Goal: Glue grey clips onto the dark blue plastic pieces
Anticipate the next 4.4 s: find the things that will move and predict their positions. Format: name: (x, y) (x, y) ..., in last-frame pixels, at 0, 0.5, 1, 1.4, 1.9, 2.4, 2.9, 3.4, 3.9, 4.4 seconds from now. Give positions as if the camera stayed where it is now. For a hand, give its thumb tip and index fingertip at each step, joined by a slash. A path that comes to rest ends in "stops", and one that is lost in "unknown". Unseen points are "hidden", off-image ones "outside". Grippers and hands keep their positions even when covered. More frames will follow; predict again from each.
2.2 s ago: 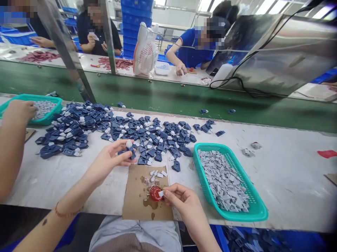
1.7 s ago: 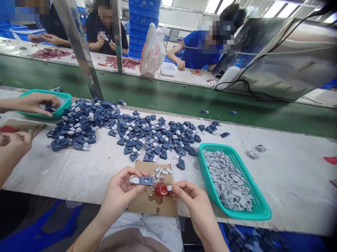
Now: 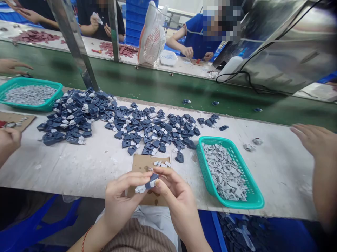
dark blue plastic piece with pale tip: (148, 184) (151, 179) (155, 178) (166, 155) (141, 90) (127, 90) (113, 89) stops
dark blue plastic piece with pale tip: (186, 102) (186, 102) (186, 102) (186, 102) (186, 102) (186, 102) (194, 75) (146, 152) (144, 183) (150, 188)
small grey clip: hidden hidden hidden hidden hidden hidden (227, 153) (169, 183) (167, 182) (158, 186)
left hand: (149, 185)/(153, 181) (153, 182)/(156, 163) (155, 179)/(161, 159) (174, 152)/(172, 145) (146, 92)/(145, 91) (147, 94)/(146, 89) (161, 95)/(160, 93) (147, 154)/(142, 150) (145, 185)/(144, 180) (151, 188)/(151, 188)
right hand: (155, 177)/(154, 170) (159, 180)/(156, 167) (163, 180)/(157, 164) (177, 165)/(176, 143) (224, 154)/(215, 152) (218, 153)/(213, 156) (227, 154)/(222, 154) (171, 179)/(170, 180) (168, 180)/(168, 180) (159, 183)/(159, 183)

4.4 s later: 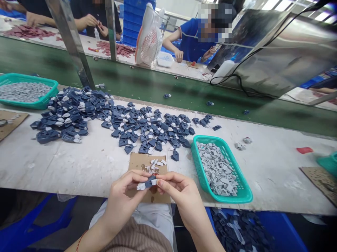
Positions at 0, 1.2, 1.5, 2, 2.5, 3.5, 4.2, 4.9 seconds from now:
dark blue plastic piece with pale tip: (147, 183) (149, 176) (153, 173) (143, 123) (130, 85) (107, 89) (107, 89) hidden
dark blue plastic piece with pale tip: (167, 96) (167, 96) (167, 96) (167, 96) (167, 96) (178, 138) (137, 174) (142, 179)
small grey clip: hidden hidden hidden hidden hidden (206, 159) (164, 180) (163, 179)
left hand: (148, 185)/(148, 185) (150, 178)/(155, 167) (151, 175)/(158, 166) (146, 124)/(146, 117) (138, 88)/(135, 85) (177, 146)/(173, 146) (145, 173)/(150, 168) (144, 183)/(146, 176)
right hand: (156, 180)/(156, 179) (156, 176)/(151, 174) (160, 174)/(155, 171) (203, 152)/(196, 147) (213, 154)/(204, 155) (207, 160)/(205, 160) (166, 177)/(165, 182) (163, 175)/(165, 182)

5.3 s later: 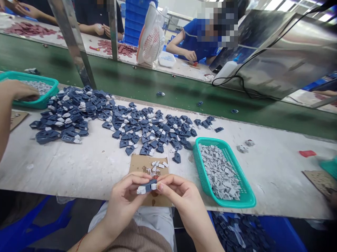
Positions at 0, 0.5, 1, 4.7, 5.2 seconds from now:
dark blue plastic piece with pale tip: (147, 187) (146, 185) (146, 174) (110, 86) (110, 86)
small grey clip: (154, 186) (151, 184) (151, 178) hidden hidden
dark blue plastic piece with pale tip: (200, 104) (200, 104) (200, 104) (160, 92) (166, 100)
left hand: (150, 188)/(150, 184) (147, 186)/(152, 181) (149, 177)/(153, 167) (163, 97)/(159, 96) (170, 107)/(168, 107)
right hand: (156, 183)/(158, 187) (153, 179)/(156, 181) (155, 178)/(154, 171) unknown

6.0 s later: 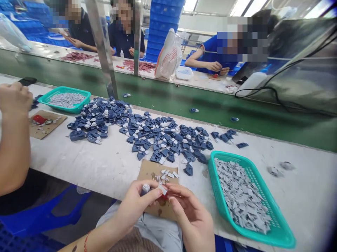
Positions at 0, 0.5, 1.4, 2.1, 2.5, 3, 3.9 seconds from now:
dark blue plastic piece with pale tip: (145, 190) (144, 194) (144, 190) (150, 189) (150, 189) (151, 188) (157, 187)
small grey clip: (163, 190) (168, 195) (171, 193) (160, 198) (153, 194) (156, 191) (159, 191)
left hand: (166, 188)/(166, 194) (155, 194)/(157, 181) (147, 193)/(148, 186) (152, 180)/(146, 188) (153, 181)/(146, 190) (156, 193)/(158, 177) (155, 192)/(167, 180)
right hand: (171, 196)/(167, 191) (170, 195)/(170, 198) (172, 188)/(174, 199) (165, 197)/(163, 203) (159, 197)/(158, 201) (161, 193)/(158, 197) (163, 188)/(162, 180)

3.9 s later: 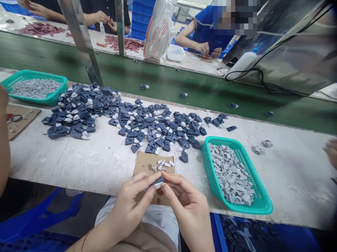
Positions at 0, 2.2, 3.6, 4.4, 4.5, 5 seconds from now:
dark blue plastic piece with pale tip: (156, 182) (144, 87) (144, 87) hidden hidden hidden
dark blue plastic piece with pale tip: (234, 106) (234, 106) (208, 96) (210, 167) (202, 180) (164, 198)
small grey clip: hidden hidden (227, 158) (222, 161) (210, 163) (181, 196)
left hand: (154, 186)/(165, 173) (171, 102)/(166, 103) (202, 102)/(202, 97) (222, 155)/(215, 167) (219, 167)/(208, 179) (185, 199)/(182, 208)
right hand: (162, 182)/(160, 174) (251, 178)/(242, 171) (231, 159)/(226, 160) (237, 169)/(223, 155) (226, 176)/(212, 160) (186, 196)/(183, 197)

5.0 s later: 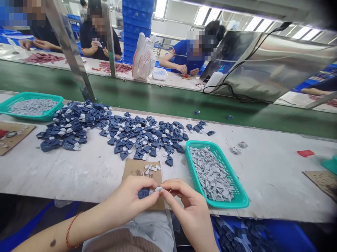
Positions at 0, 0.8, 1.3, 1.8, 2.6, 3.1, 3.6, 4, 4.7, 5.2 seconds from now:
dark blue plastic piece with pale tip: (144, 193) (121, 187) (132, 186) (135, 185) (135, 186) (135, 187) (135, 188) (136, 187) (147, 179) (132, 100)
small grey clip: (158, 190) (153, 183) (153, 183) (152, 182) (143, 187) (141, 187) (142, 190) (142, 189) (153, 181) hidden
left hand: (161, 191)/(161, 201) (125, 184)/(125, 176) (134, 190)/(132, 186) (135, 190)/(133, 187) (136, 190)/(135, 189) (134, 191)/(134, 190) (137, 192)/(134, 191) (140, 191)/(137, 189) (149, 181)/(148, 181) (132, 102)/(130, 102)
right hand: (163, 189)/(159, 190) (154, 180)/(157, 188) (155, 179)/(157, 188) (153, 179)/(157, 188) (144, 183)/(147, 191) (142, 184)/(143, 193) (142, 184)/(140, 178) (142, 183)/(136, 178) (155, 168)/(142, 169) (215, 166)/(208, 164)

